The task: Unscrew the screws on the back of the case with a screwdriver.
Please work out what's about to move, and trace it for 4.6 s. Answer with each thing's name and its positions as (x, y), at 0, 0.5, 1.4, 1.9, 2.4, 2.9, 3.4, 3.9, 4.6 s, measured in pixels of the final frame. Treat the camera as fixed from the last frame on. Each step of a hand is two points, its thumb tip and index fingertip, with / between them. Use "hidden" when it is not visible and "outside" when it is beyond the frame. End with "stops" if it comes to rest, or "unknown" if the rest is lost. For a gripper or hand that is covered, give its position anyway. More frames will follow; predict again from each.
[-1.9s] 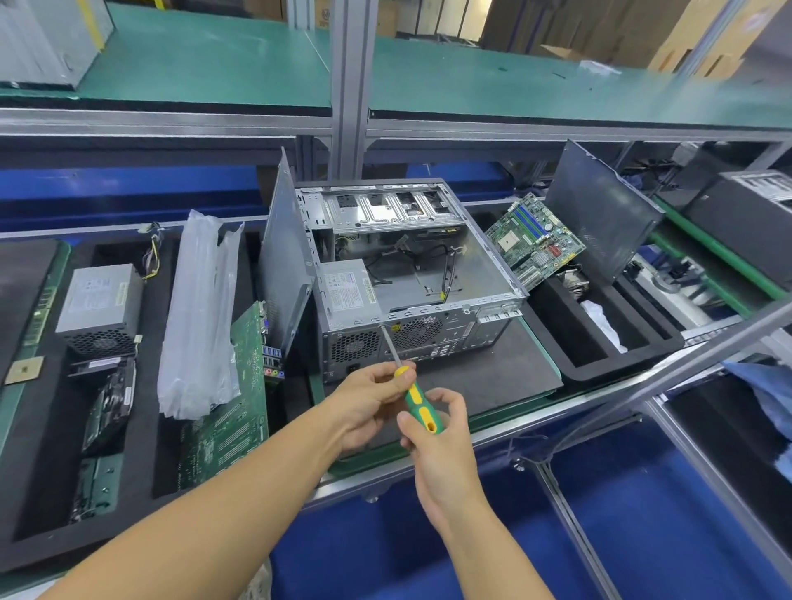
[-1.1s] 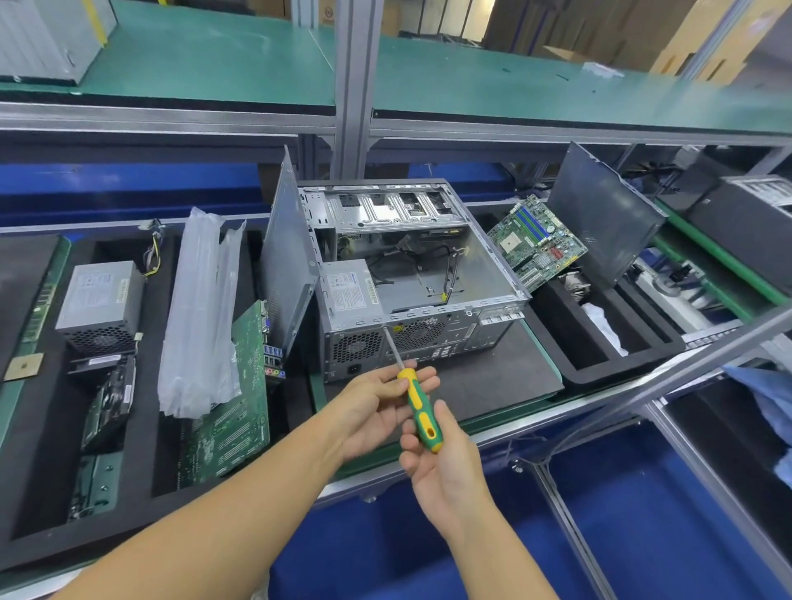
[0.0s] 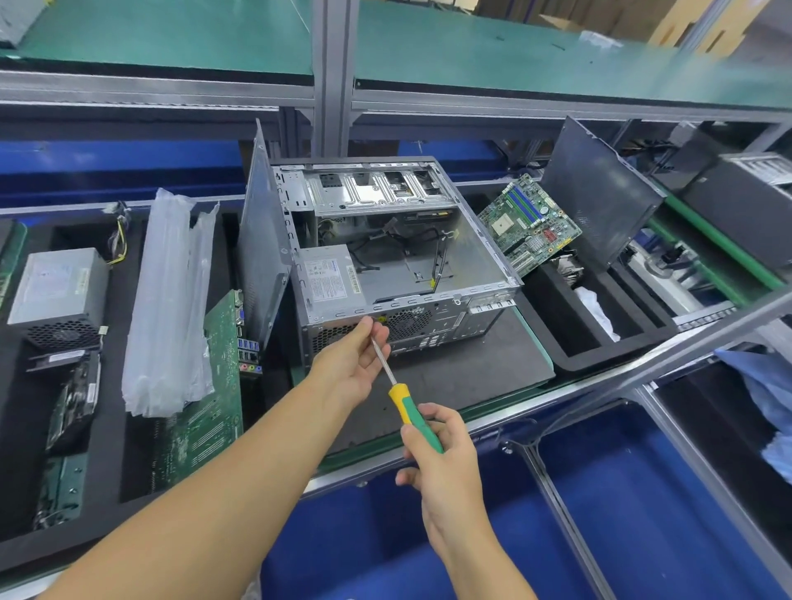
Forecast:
green and yellow screwdriver: (402, 400) (406, 387) (388, 387) (399, 391) (397, 386) (400, 384) (393, 384) (390, 385) (385, 389)
left hand: (375, 322)/(378, 325) (375, 326)/(384, 327) (380, 337)/(395, 339) (403, 384)/(411, 370) (400, 384)/(411, 373) (399, 369)/(415, 382) (372, 358)/(369, 387) (363, 259)/(332, 258) (360, 264)/(334, 254)
right hand: (402, 427)/(413, 411) (409, 411)/(416, 397) (398, 396)/(380, 407) (415, 400)/(379, 415) (414, 396)/(386, 412) (402, 400)/(405, 408) (401, 407)/(401, 412) (412, 404)/(384, 414) (375, 420)/(392, 416)

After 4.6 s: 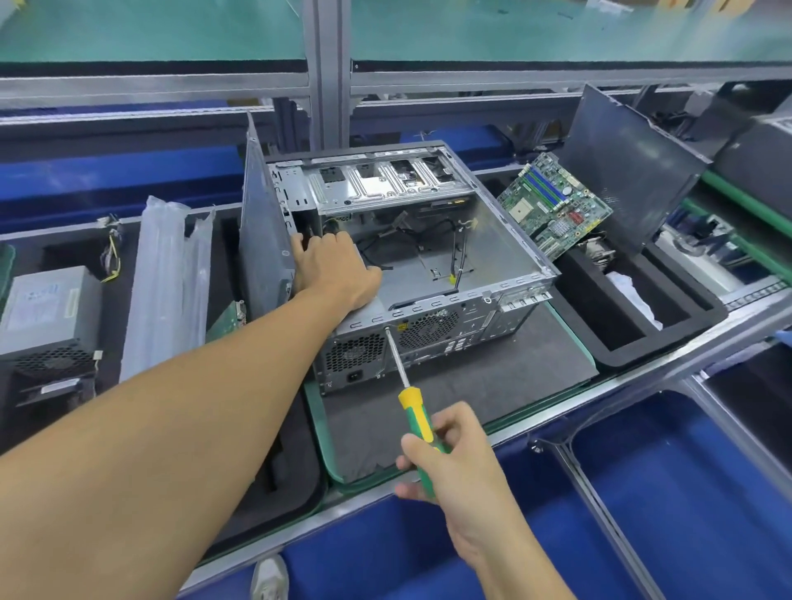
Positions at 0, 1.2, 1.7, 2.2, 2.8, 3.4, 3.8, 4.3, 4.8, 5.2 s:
left hand: (373, 263)/(343, 254) (374, 261)/(345, 250) (374, 260)/(345, 249) (374, 260)/(345, 247) (374, 260)/(344, 248) (374, 260)/(345, 250) (373, 260)/(345, 250) (372, 260)/(345, 250) (374, 298)/(382, 302) (400, 330)/(398, 336)
right hand: (405, 443)/(424, 437) (400, 406)/(407, 416) (397, 415)/(401, 418) (398, 416)/(412, 411) (400, 398)/(401, 396) (405, 382)/(391, 397) (388, 398)/(407, 397) (394, 395)/(398, 374) (384, 377)/(377, 372) (413, 380)/(385, 355)

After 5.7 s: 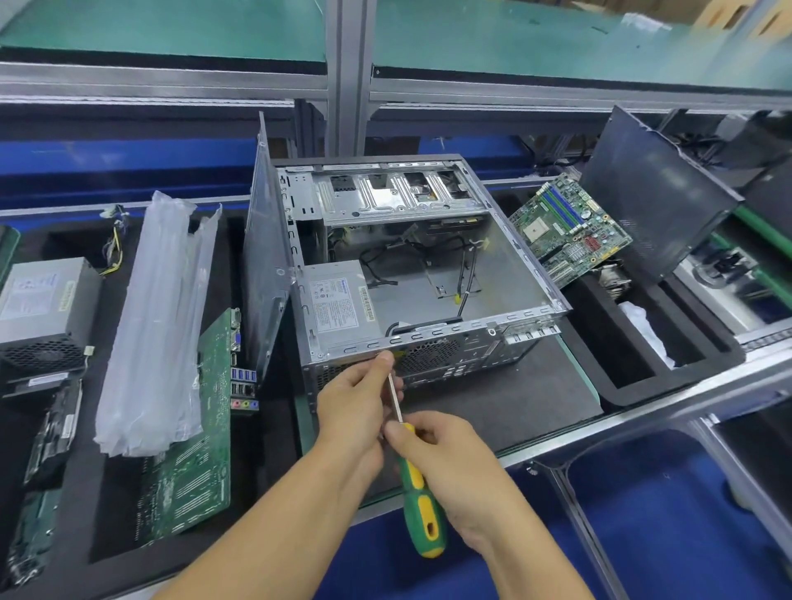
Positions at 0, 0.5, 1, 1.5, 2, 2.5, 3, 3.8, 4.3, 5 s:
green and yellow screwdriver: (408, 450) (413, 439) (416, 442) (416, 440) (420, 437) (431, 453) (593, 435) (746, 343) (616, 329) (355, 512)
left hand: (390, 355)/(395, 365) (388, 357)/(397, 364) (397, 377)/(407, 377) (403, 385)/(407, 384) (407, 374)/(409, 375) (395, 363)/(402, 366) (515, 399)/(525, 428) (606, 351)/(613, 347) (469, 288)/(482, 279) (383, 365)/(382, 307)
right hand: (386, 424)/(382, 431) (414, 482)/(411, 484) (452, 472)/(409, 481) (430, 465)/(427, 464) (414, 488)/(435, 467) (431, 497)/(450, 480) (600, 479)/(579, 450) (741, 367)/(730, 351) (613, 336)/(588, 334) (357, 515)/(346, 521)

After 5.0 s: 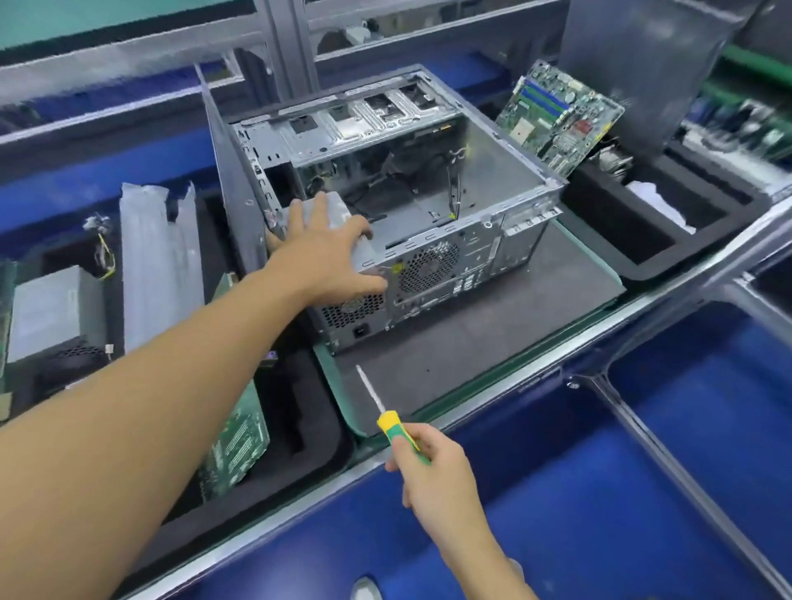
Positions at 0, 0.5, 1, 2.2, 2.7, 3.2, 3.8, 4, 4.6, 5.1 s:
green and yellow screwdriver: (391, 424) (368, 403) (369, 405) (369, 399) (372, 399) (372, 396) (363, 403) (364, 406) (371, 401) (370, 404)
left hand: (386, 285)/(371, 231) (397, 274)/(373, 228) stops
right hand: (394, 427)/(384, 434) (371, 414)/(362, 412) (372, 415)/(362, 418) (362, 409)/(377, 423) (367, 422)/(384, 409) (367, 424)/(381, 407) (356, 410)/(365, 414) (374, 422)/(358, 428) (365, 422)/(372, 412) (366, 425)/(375, 410)

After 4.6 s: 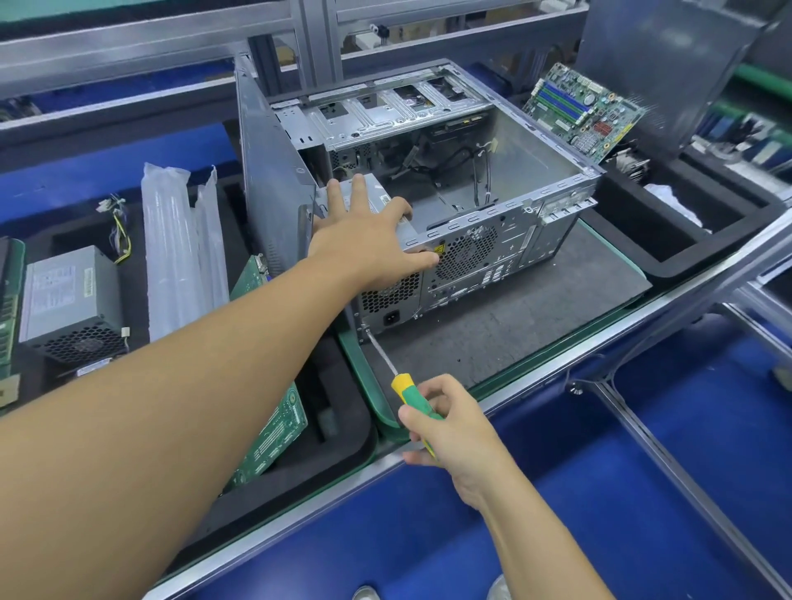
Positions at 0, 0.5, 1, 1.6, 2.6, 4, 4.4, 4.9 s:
green and yellow screwdriver: (406, 388) (405, 391) (404, 386) (406, 389) (413, 386) outside (689, 271) (452, 382)
left hand: (437, 254)/(406, 214) (438, 254)/(408, 213) (438, 257)/(415, 192) (377, 374)/(384, 381) (395, 352)/(394, 351) (653, 227)/(663, 227) (658, 211)/(687, 197) (411, 205)/(374, 195)
right hand: (400, 409)/(407, 399) (402, 413)/(410, 397) (401, 403)/(406, 392) (399, 399)/(405, 395) (425, 395)/(418, 411) outside/(780, 264) (685, 287)/(680, 281) (451, 389)/(452, 405)

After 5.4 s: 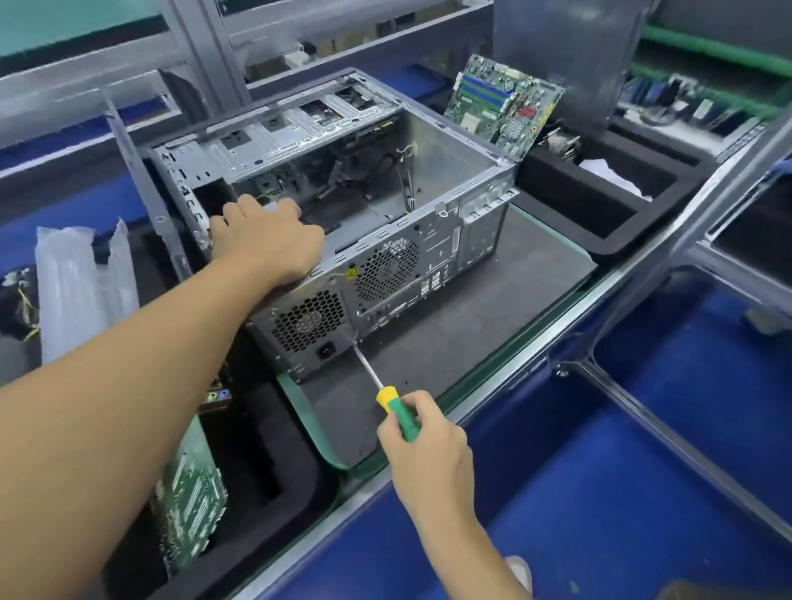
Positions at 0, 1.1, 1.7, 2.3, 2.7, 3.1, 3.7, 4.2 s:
right hand: (392, 417)/(399, 421) (395, 411)/(398, 409) (417, 413)/(408, 419) (397, 422)/(415, 433) (418, 419)/(405, 431) (407, 420)/(422, 408) (430, 392)/(416, 419) (421, 397)/(405, 428)

